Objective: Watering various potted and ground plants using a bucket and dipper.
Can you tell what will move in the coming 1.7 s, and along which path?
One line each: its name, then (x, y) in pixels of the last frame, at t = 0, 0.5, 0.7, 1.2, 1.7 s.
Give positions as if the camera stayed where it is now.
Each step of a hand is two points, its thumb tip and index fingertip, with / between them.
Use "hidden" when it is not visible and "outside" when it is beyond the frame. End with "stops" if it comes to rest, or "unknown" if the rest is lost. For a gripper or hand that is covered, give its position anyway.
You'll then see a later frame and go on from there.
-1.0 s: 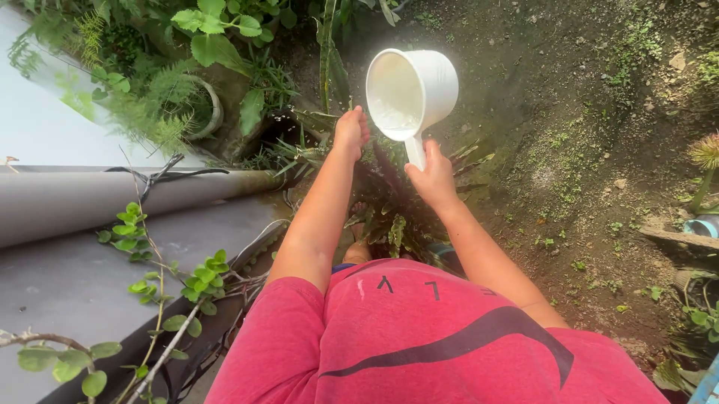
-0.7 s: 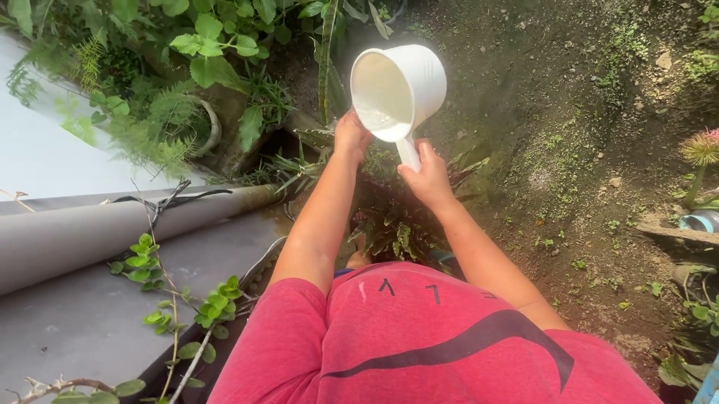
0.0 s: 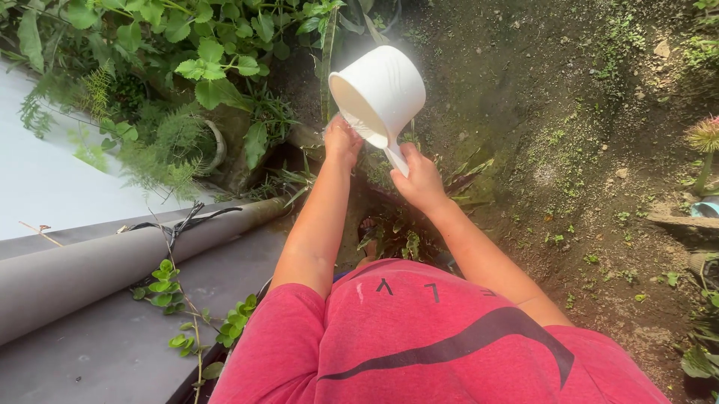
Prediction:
white plastic dipper: (379, 95) (423, 115) (458, 135) (477, 211) (536, 262)
left hand: (340, 117)/(349, 119) (377, 123)/(384, 128) (410, 143)/(416, 138) (445, 200)/(450, 196) (457, 242)/(453, 259)
right hand: (394, 171)/(401, 151) (421, 183)/(426, 170) (448, 204)/(456, 191) (493, 274)/(496, 260) (513, 312)/(523, 299)

